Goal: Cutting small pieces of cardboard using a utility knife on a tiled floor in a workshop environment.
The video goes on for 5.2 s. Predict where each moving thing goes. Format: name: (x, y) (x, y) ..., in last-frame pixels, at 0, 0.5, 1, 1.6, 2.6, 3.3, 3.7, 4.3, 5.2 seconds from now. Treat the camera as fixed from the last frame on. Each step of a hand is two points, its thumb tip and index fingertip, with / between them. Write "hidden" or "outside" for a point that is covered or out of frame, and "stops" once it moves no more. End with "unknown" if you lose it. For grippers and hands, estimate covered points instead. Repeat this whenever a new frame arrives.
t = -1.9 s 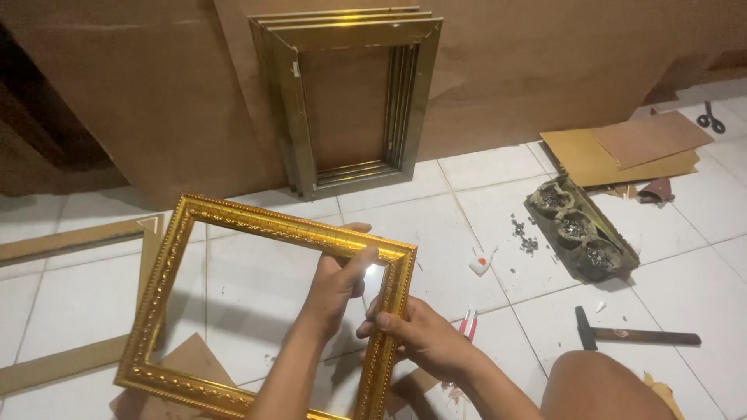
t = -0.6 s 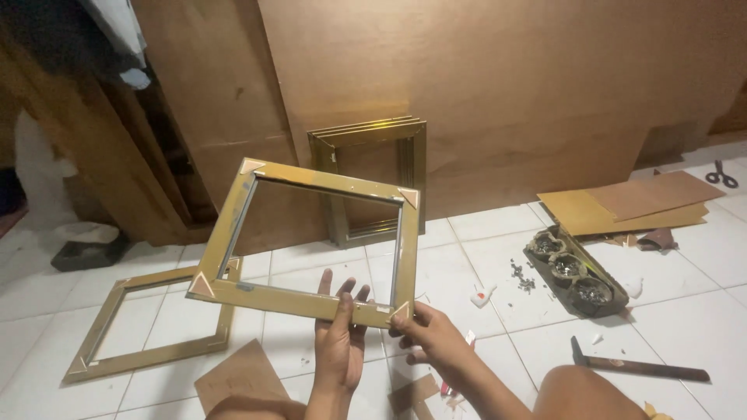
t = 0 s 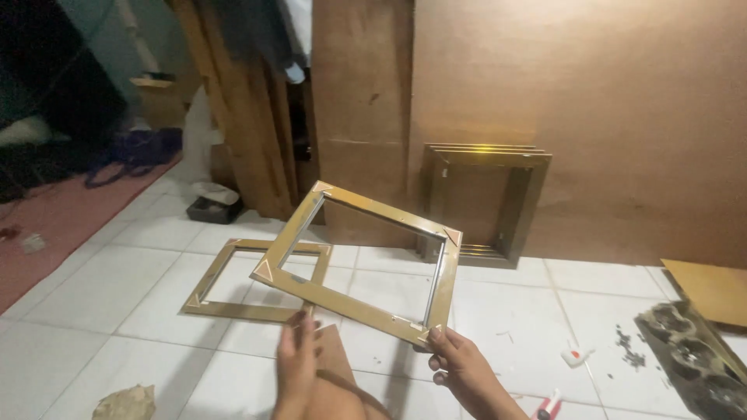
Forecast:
gold picture frame: (362, 264) (243, 258) (242, 271) (238, 269) (241, 273) (279, 274) stops
small white glue bottle: (574, 357) (574, 357) (574, 357) (574, 357) (574, 357) (574, 357) (574, 357) (563, 325) (535, 247)
left hand: (307, 318)/(307, 312) (288, 379)/(252, 364) (262, 374)/(264, 367) (296, 375)/(260, 365) (298, 382)/(258, 364) (286, 331)/(298, 319) (474, 377)/(464, 399) (483, 409)/(470, 418) (469, 403)/(456, 409)
right hand: (432, 329)/(418, 337) (308, 297)/(306, 309) (301, 299)/(305, 311) (294, 298)/(297, 315) (300, 314)/(318, 298) (562, 360)/(542, 388) (586, 365)/(583, 375) (569, 370)/(585, 372) (549, 245)/(521, 232)

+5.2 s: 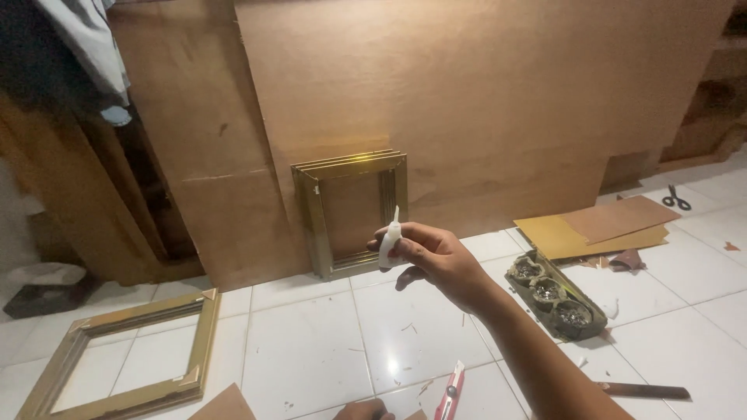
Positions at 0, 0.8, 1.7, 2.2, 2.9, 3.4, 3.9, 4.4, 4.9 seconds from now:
small white glue bottle: (389, 243) (509, 323) (502, 342) stops
red utility knife: (449, 394) (449, 394) (449, 394) (448, 370) (450, 355) (454, 351) (424, 345) (410, 358) (412, 370)
brown cardboard strip: outside outside outside (370, 353) (417, 373) (395, 364) (400, 357) stops
left hand: (389, 408)/(379, 419) (397, 418)/outside outside (380, 336)/(351, 367) (397, 381)/(404, 381) (383, 372)/(387, 361) (397, 372)/(395, 367) (400, 371)/(389, 375) (398, 364)/(387, 376)
right hand: (397, 238)/(376, 232) (499, 327)/(502, 321) (450, 357)/(470, 361) (439, 371)/(462, 346) (441, 351)/(456, 341) (438, 351)/(450, 348) (422, 355)/(428, 367) (410, 366)/(418, 379) (421, 382)/(427, 390)

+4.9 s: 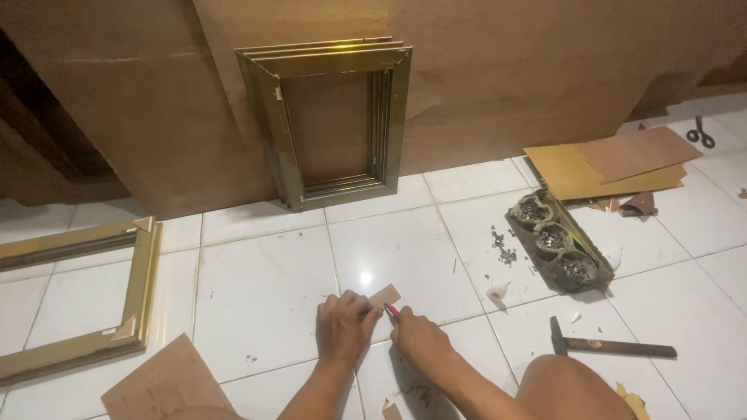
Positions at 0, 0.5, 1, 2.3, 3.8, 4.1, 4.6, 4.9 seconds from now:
red utility knife: (393, 314) (421, 297) (383, 317) (399, 300) (401, 333) (420, 301) (397, 297) (393, 301)
brown cardboard strip: (381, 300) (376, 323) (372, 338) (378, 401) stops
small cardboard triangle: hidden hidden hidden (381, 306) (378, 301) (382, 288) (385, 297) (386, 297)
left hand: (379, 308)/(366, 321) (369, 328)/(373, 316) (362, 340)/(369, 352) (367, 307)/(365, 318) (361, 313)/(360, 312) (376, 287)/(367, 292) (371, 311)/(375, 309) (366, 308)/(372, 313)
right hand: (401, 323)/(406, 329) (414, 320)/(418, 317) (384, 337)/(382, 337) (395, 311)/(400, 314) (403, 344)/(410, 351) (418, 311)/(420, 326) (394, 302)/(403, 320) (396, 312)/(403, 320)

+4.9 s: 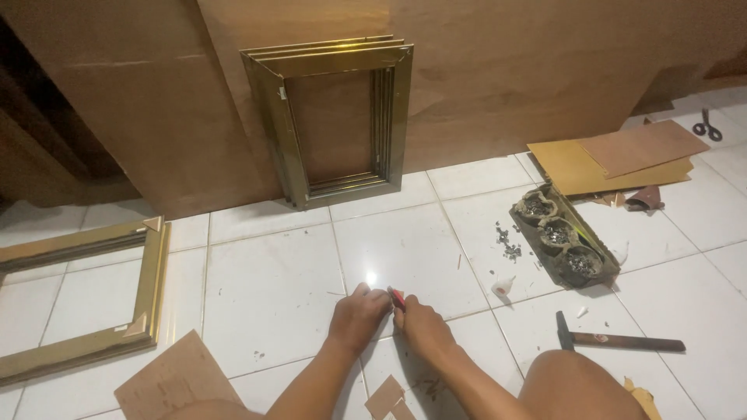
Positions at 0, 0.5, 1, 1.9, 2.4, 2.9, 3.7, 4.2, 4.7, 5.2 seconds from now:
red utility knife: (398, 300) (400, 301) (428, 323) (410, 308) (443, 304) (413, 306) (400, 325) (390, 338) stops
small cardboard triangle: (391, 296) (393, 297) (394, 298) (382, 335) (364, 326) (382, 324) (369, 334) (362, 328) stops
left hand: (371, 307)/(377, 312) (384, 303)/(378, 311) (371, 303)/(376, 306) (381, 322)/(381, 336) (370, 325)/(357, 325) (384, 323)/(379, 319) (364, 333)/(372, 339) (358, 330)/(360, 339) stops
right hand: (401, 311)/(408, 319) (407, 314)/(411, 322) (425, 332)/(428, 345) (386, 333)/(397, 323) (416, 325)/(431, 318) (393, 325)/(394, 329) (390, 327)/(400, 344) (384, 341)/(403, 355) stops

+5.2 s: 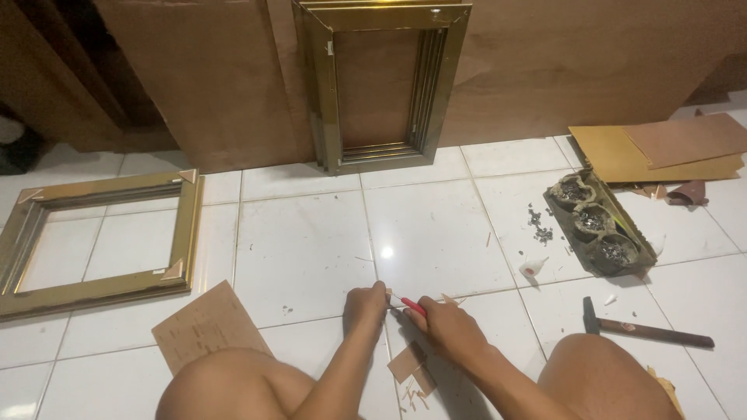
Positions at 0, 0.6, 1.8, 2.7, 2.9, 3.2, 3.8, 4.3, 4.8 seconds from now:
red utility knife: (413, 307) (412, 309) (408, 306) (439, 287) (437, 285) (450, 284) (412, 304) (413, 314) (412, 314)
small cardboard triangle: (388, 293) (389, 293) (388, 293) (394, 295) (408, 306) (413, 301) (387, 301) stops
left hand: (380, 296)/(389, 304) (380, 297)/(385, 306) (382, 295)/(385, 307) (390, 292)/(387, 304) (406, 301)/(398, 312) (427, 300)/(409, 321) (378, 305)/(390, 311) stops
right hand: (408, 309)/(424, 324) (407, 311)/(425, 328) (404, 306)/(422, 329) (426, 305)/(427, 302) (414, 301)/(420, 301) (420, 300)/(429, 292) (422, 323)/(422, 332) (413, 322)/(426, 334) (412, 322)/(427, 333)

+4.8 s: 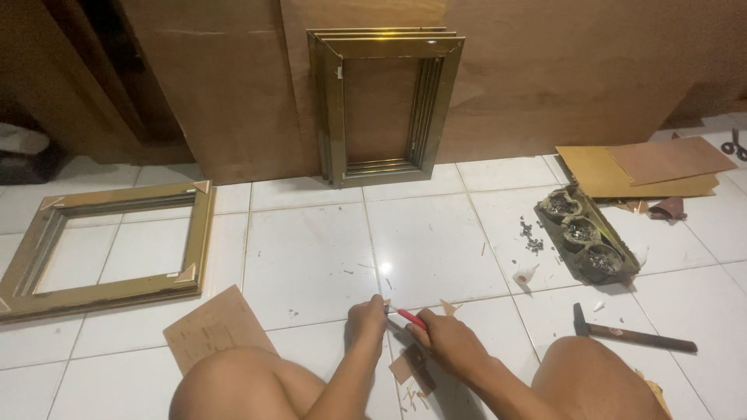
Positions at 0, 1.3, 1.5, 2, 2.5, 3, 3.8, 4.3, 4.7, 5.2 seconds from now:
red utility knife: (411, 318) (428, 294) (441, 284) (443, 287) (488, 284) (448, 292) (425, 302) (414, 319) stops
small cardboard triangle: (386, 303) (389, 301) (404, 301) (420, 317) (463, 306) hidden hidden hidden hidden hidden
left hand: (376, 305)/(387, 317) (383, 301)/(383, 313) (400, 294)/(396, 315) (413, 315)/(417, 327) (424, 390)/(430, 361) (422, 348)/(417, 346) (379, 308)/(392, 312) stops
right hand: (411, 326)/(425, 337) (432, 295)/(426, 323) (421, 300)/(423, 296) (433, 314)/(434, 306) (473, 303)/(473, 304) (450, 312)/(458, 313) (424, 302)/(429, 326) (413, 323)/(427, 338) (413, 320)/(429, 336) (410, 320)/(423, 334)

